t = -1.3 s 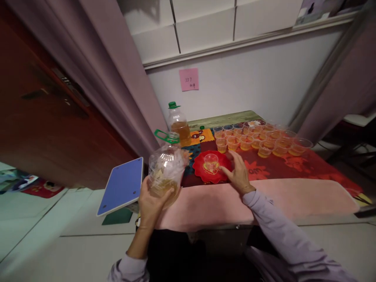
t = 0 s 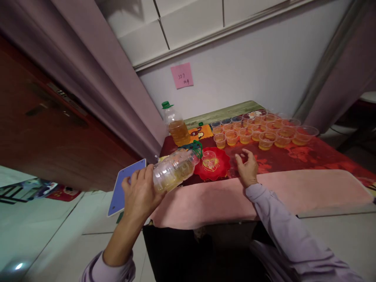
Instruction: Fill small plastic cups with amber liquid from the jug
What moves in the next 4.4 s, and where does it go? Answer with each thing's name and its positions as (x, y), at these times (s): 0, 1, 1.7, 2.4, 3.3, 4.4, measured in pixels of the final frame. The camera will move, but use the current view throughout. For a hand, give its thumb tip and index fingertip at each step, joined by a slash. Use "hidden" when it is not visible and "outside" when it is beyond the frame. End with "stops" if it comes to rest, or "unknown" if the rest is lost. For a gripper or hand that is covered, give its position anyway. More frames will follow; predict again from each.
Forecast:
left hand: (164, 185)/(154, 167) (165, 181)/(159, 162) (163, 181)/(159, 161) stops

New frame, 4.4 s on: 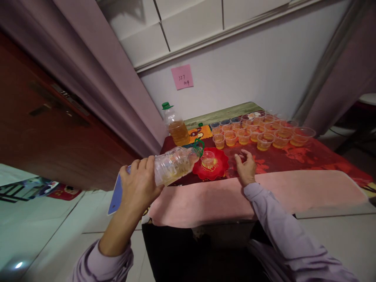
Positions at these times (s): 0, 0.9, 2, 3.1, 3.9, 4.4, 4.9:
open clear plastic jug with green handle: (173, 166) (173, 166) (159, 174) (160, 172) (159, 174) (159, 173) (163, 172)
small clear plastic cup: (209, 159) (209, 159) (209, 159) (248, 145) stops
left hand: (158, 179)/(156, 159) (160, 179)/(156, 159) (173, 188)/(155, 183) stops
right hand: (236, 154)/(240, 151) (236, 154)/(240, 151) (236, 154)/(241, 151) (241, 147)/(254, 139) (245, 152)/(252, 150) (246, 152)/(253, 150) (190, 159)/(190, 156)

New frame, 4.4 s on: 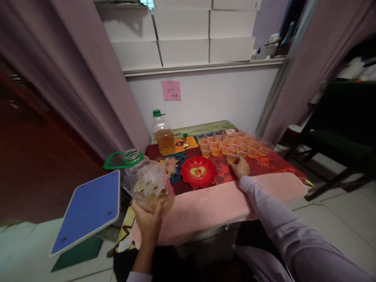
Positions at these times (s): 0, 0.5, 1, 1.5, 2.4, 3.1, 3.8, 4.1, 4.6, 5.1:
open clear plastic jug with green handle: (148, 183) (152, 182) (152, 181) (153, 183) (151, 181) (165, 182) (167, 177) (169, 175) (170, 173) (171, 171)
small clear plastic cup: (170, 165) (170, 165) (170, 166) (172, 161) (201, 167) stops
left hand: (163, 197)/(143, 194) (164, 200)/(141, 195) (164, 201)/(141, 195) (164, 201)/(141, 195) (163, 197)/(142, 190) (155, 200)/(146, 178) (158, 191)/(150, 170) (158, 191)/(152, 169) (157, 189)/(155, 165) (158, 186)/(156, 164)
right hand: (230, 162)/(235, 160) (184, 167)/(183, 164) (172, 170)/(169, 169) (174, 163)/(174, 163) (213, 169)/(213, 160) (228, 167)/(228, 166) stops

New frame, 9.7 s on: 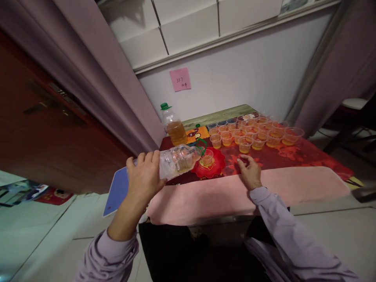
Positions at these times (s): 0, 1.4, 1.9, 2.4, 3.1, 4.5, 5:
open clear plastic jug with green handle: (174, 161) (160, 172) (159, 173) (158, 173) (158, 173) (161, 171) (171, 173)
small clear plastic cup: (207, 157) (208, 158) (216, 148) (231, 149) stops
small clear plastic cup: hidden (177, 156) (177, 156) (177, 156) (177, 156) (206, 160) (207, 158)
left hand: (162, 176)/(160, 154) (172, 191)/(156, 183) (172, 190)/(156, 183) (172, 190)/(156, 182) (172, 189)/(156, 183) (171, 190)/(154, 181) (167, 189)/(156, 169)
right hand: (237, 158)/(239, 157) (205, 162)/(214, 150) (212, 150)/(219, 142) (226, 151)/(236, 142) (232, 153)/(234, 153) (205, 162)/(208, 149) (228, 165)/(237, 155)

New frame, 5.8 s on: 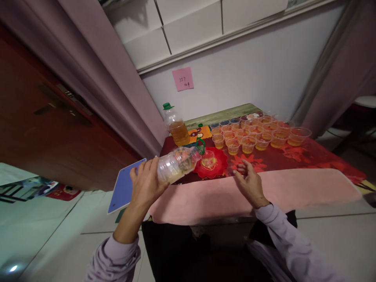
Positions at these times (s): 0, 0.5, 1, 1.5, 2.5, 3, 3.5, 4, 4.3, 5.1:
open clear plastic jug with green handle: (175, 165) (174, 165) (175, 163) (175, 162) (173, 161) (173, 158) (173, 156) (174, 154) (174, 151) (174, 145)
left hand: (165, 179)/(161, 159) (163, 178)/(161, 157) (163, 177)/(163, 155) (161, 175)/(162, 153) (158, 173)/(163, 150) (156, 170)/(164, 148) (158, 166)/(167, 145) (159, 162)/(170, 142) (161, 159)/(173, 139) (164, 147)/(181, 135)

